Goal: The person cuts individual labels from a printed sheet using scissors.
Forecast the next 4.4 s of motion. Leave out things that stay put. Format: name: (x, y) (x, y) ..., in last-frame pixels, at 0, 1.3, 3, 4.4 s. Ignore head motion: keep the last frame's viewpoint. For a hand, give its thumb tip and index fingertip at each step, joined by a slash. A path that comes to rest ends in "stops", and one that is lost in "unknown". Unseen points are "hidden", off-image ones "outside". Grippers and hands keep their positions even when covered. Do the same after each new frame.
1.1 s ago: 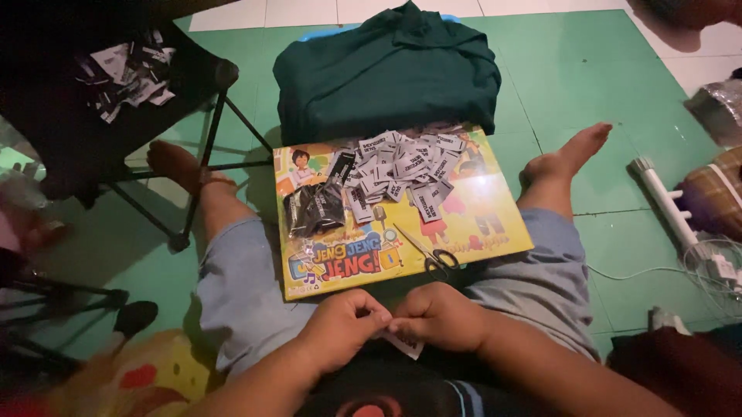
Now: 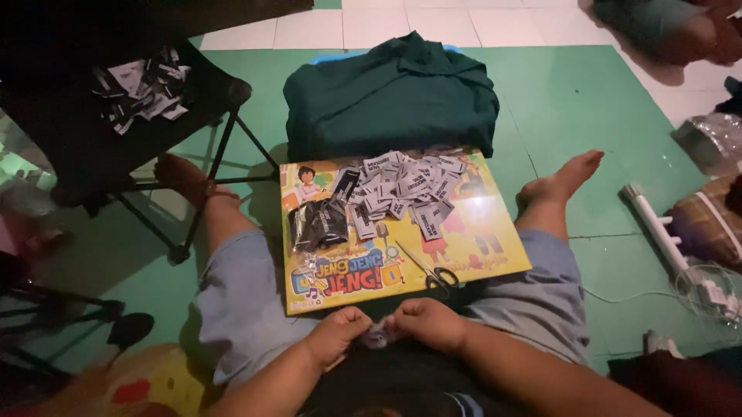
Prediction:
left hand: (370, 318)/(366, 323) (347, 335)/(342, 317) (341, 309)/(344, 303) (334, 253)/(334, 236)
right hand: (389, 320)/(395, 328) (555, 300)/(551, 304) (540, 254)/(518, 253) (514, 309)/(519, 278)

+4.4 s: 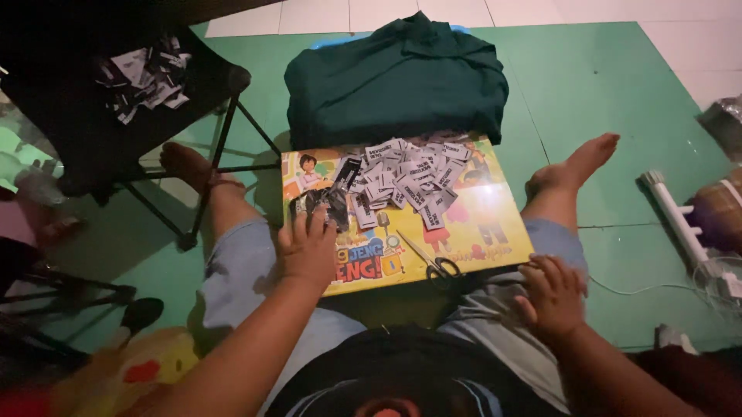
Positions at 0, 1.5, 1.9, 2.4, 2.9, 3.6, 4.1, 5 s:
white label strip with black lettering: hidden (324, 252) (353, 296) (347, 311) (352, 293) (351, 305) (350, 308) (343, 297)
black-handled scissors: (431, 261) (442, 262) (449, 258) (456, 255) stops
left hand: (332, 241)/(332, 224) (289, 239)/(299, 236) (357, 287)/(354, 275) (362, 296)/(346, 277) (326, 273)/(328, 272) (330, 278)/(324, 273) (355, 306)/(336, 289) (338, 282)/(326, 281)
right hand: (515, 299)/(521, 268) (463, 283)/(458, 276) (462, 276)/(465, 270) (464, 275)/(469, 260) stops

